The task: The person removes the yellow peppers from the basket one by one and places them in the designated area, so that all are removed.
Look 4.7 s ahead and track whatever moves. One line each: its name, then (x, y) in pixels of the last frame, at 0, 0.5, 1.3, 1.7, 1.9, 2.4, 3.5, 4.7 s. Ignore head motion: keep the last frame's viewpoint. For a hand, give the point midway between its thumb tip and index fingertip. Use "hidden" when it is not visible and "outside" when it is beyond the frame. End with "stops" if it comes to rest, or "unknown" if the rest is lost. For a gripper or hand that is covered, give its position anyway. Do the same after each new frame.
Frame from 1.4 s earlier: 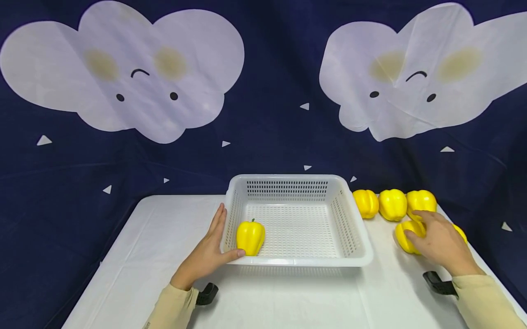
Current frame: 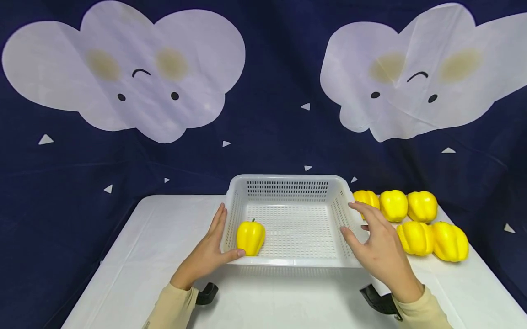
yellow bell pepper: (251, 238) (251, 238) (251, 238) (251, 238) (251, 238) (250, 238) (252, 231) (256, 218)
right hand: (348, 217) (307, 221) (266, 219) (249, 226) (244, 229) (241, 231) (241, 230) (252, 214)

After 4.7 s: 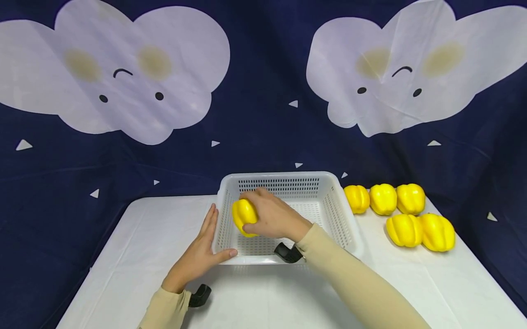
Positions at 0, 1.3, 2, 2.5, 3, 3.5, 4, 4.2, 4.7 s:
yellow bell pepper: (246, 218) (291, 223) (323, 228) (343, 229) (366, 227) (377, 223) (379, 219) (378, 221) (373, 225)
right hand: (242, 214) (288, 218) (322, 222) (345, 223) (368, 222) (381, 216) (385, 211) (383, 212) (377, 218)

